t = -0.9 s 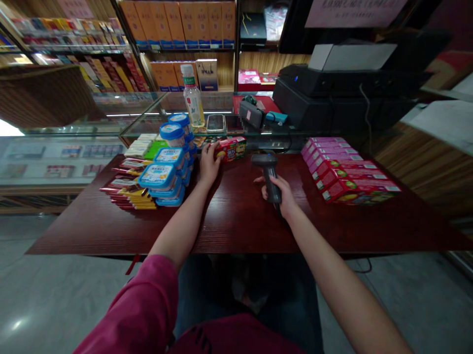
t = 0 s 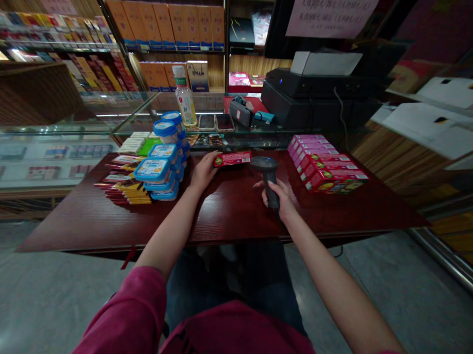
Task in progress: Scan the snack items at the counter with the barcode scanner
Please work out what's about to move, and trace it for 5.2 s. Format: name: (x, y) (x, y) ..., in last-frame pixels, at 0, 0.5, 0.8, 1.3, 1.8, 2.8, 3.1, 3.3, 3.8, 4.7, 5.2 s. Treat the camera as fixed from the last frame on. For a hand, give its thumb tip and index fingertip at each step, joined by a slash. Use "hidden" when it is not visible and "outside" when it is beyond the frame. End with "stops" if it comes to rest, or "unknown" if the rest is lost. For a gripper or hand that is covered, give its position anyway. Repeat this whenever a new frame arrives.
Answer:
black handheld barcode scanner: (269, 178) (289, 176) (312, 183) (325, 183) (407, 204) (312, 189) (245, 184) (240, 188) (267, 187) (257, 191) (247, 194)
red snack box: (233, 158) (244, 165) (273, 161) (278, 160) (326, 206) (349, 193) stops
small blue-lidded snack tub: (152, 170) (152, 170) (152, 170) (152, 170) (152, 170) (152, 170) (152, 170) (154, 171) (219, 170) stops
left hand: (216, 167)/(221, 154) (230, 167)/(231, 157) (254, 167)/(261, 154) (261, 164)/(268, 153) (301, 210)/(314, 198) (251, 189)/(259, 168) (168, 180)/(137, 161) (162, 181)/(140, 166) (213, 172)/(212, 169) (212, 164)/(221, 161) (204, 165)/(214, 162)
right hand: (269, 182)/(263, 178) (288, 182)/(282, 179) (310, 191)/(306, 188) (324, 192)/(314, 188) (403, 214)/(385, 205) (317, 196)/(300, 204) (248, 193)/(238, 189) (242, 197)/(233, 194) (269, 193)/(258, 190) (260, 202)/(250, 195) (247, 212)/(246, 205)

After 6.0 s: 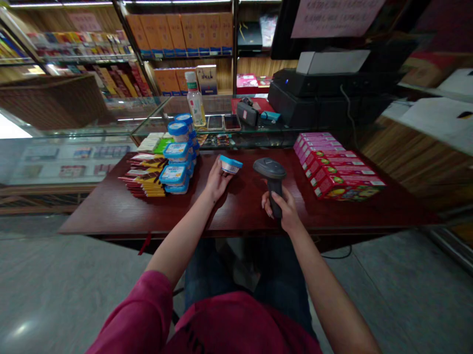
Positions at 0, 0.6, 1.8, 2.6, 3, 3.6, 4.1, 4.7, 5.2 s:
black handheld barcode scanner: (273, 180) (313, 180) (320, 179) (319, 180) (313, 181) (238, 183) (255, 180) (254, 182) (245, 190)
small blue-lidded snack tub: (230, 165) (253, 155) (284, 154) (290, 145) stops
small blue-lidded snack tub: (173, 176) (173, 176) (173, 176) (173, 176) (173, 176) (176, 176) (207, 168) (219, 164) (217, 167)
left hand: (220, 160)/(224, 157) (244, 151)/(246, 145) (279, 163)/(287, 159) (291, 156)/(297, 147) (279, 164)/(288, 150) (180, 189)/(180, 174) (197, 166)/(199, 163) (203, 158)/(218, 154) (206, 160)/(217, 152)
right hand: (272, 192)/(268, 189) (310, 189)/(304, 184) (317, 189)/(311, 195) (317, 188)/(309, 188) (311, 189)/(306, 191) (241, 190)/(235, 187) (259, 185)/(251, 185) (257, 189)/(251, 190) (249, 205)/(243, 197)

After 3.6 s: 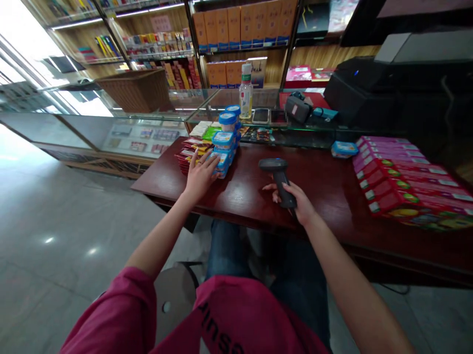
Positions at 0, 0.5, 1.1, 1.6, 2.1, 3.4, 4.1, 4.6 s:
black handheld barcode scanner: (279, 177) (298, 177) (297, 178) (285, 184) (288, 183) (357, 186) (373, 187) (373, 185)
small blue-lidded snack tub: (220, 160) (250, 157) (258, 157) (256, 159) (256, 160) (291, 167) (352, 138) (353, 140)
left hand: (222, 173)/(224, 159) (242, 154)/(243, 152) (245, 148)/(260, 146) (247, 150)/(260, 145) (249, 149)/(261, 145) (289, 175)/(299, 169) (347, 151)/(366, 142) (330, 155)/(347, 137)
right hand: (282, 183)/(274, 180) (302, 183)/(292, 182) (300, 186)/(291, 186) (288, 199)/(282, 191) (288, 199)/(284, 194) (356, 194)/(351, 194) (371, 195)/(363, 195) (368, 199)/(362, 191)

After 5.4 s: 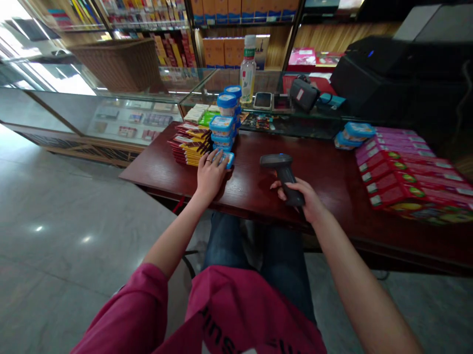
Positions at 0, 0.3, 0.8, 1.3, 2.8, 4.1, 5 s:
black handheld barcode scanner: (284, 174) (311, 171) (306, 170) (286, 172) (377, 181) (358, 179) (303, 163)
small blue-lidded snack tub: (227, 160) (254, 155) (259, 144) (260, 151) (365, 119) (371, 119) (371, 119)
small blue-lidded snack tub: (222, 125) (222, 125) (222, 125) (222, 125) (222, 125) (222, 125) (242, 124)
left hand: (229, 169)/(233, 158) (249, 153)/(251, 148) (250, 136)/(259, 136) (254, 138)/(265, 140) (360, 125)/(371, 113) (316, 139)/(339, 122) (243, 126)/(226, 113)
right hand: (286, 183)/(278, 179) (314, 179)/(303, 175) (302, 183)/(299, 185) (284, 190)/(282, 188) (369, 189)/(361, 192) (351, 190)/(345, 189) (309, 170)/(294, 170)

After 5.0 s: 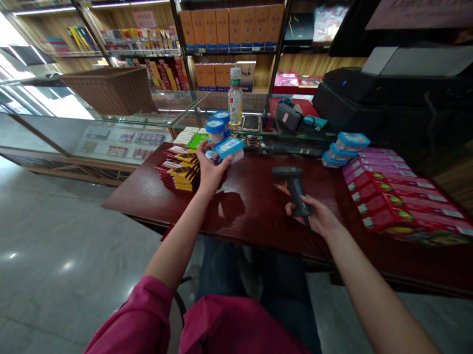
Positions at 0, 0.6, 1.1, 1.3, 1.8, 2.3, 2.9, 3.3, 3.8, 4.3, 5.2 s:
black handheld barcode scanner: (293, 187) (305, 185) (304, 185) (303, 187) (316, 184) (355, 209) (371, 209) (372, 208) (332, 195) (283, 189) (283, 193)
small blue-lidded snack tub: (230, 150) (261, 162) (263, 163) (263, 164) (269, 167) (293, 181) (337, 168) (343, 169) stops
small blue-lidded snack tub: (211, 156) (211, 156) (211, 156) (211, 156) (211, 156) (211, 156) (211, 156) (211, 156) (211, 156) (218, 157) (240, 173)
left hand: (232, 152)/(214, 138) (249, 156)/(260, 158) (252, 156)/(262, 158) (254, 157)/(263, 155) (268, 165)/(261, 161) (280, 190)/(290, 183) (330, 178)/(334, 172) (335, 180)/(342, 170) (249, 171)/(255, 154) (219, 164)/(222, 155) (231, 166)/(242, 166)
right hand: (299, 195)/(285, 194) (312, 201)/(294, 189) (309, 204)/(290, 190) (311, 206)/(291, 188) (319, 199)/(306, 185) (355, 229)/(347, 211) (371, 233)/(359, 212) (372, 234)/(361, 211) (332, 208)/(321, 200) (288, 197)/(276, 190) (291, 206)/(272, 198)

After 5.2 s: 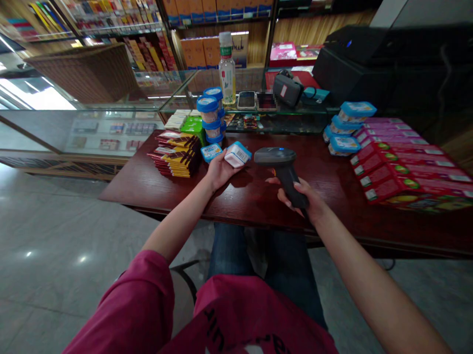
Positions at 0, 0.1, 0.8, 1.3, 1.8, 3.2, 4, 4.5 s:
black handheld barcode scanner: (283, 170) (281, 172) (279, 176) (335, 175) (379, 182) (361, 173) (283, 160) (290, 153)
small blue-lidded snack tub: (237, 154) (236, 154) (236, 157) (273, 156) (355, 132) stops
small blue-lidded snack tub: (211, 152) (211, 152) (211, 152) (211, 152) (211, 152) (211, 152) (238, 152) (250, 138)
left hand: (227, 148)/(239, 147) (226, 149)/(237, 148) (229, 147)/(239, 147) (273, 155)/(269, 151) (357, 140)/(360, 131) (268, 157)/(282, 136) (235, 149)/(236, 147) (244, 125)/(253, 131)
right hand: (292, 183)/(272, 177) (289, 184)/(271, 180) (287, 191)/(269, 182) (337, 191)/(328, 180) (384, 203)/(361, 191) (365, 183)/(342, 171) (289, 176)/(273, 167) (291, 170)/(280, 163)

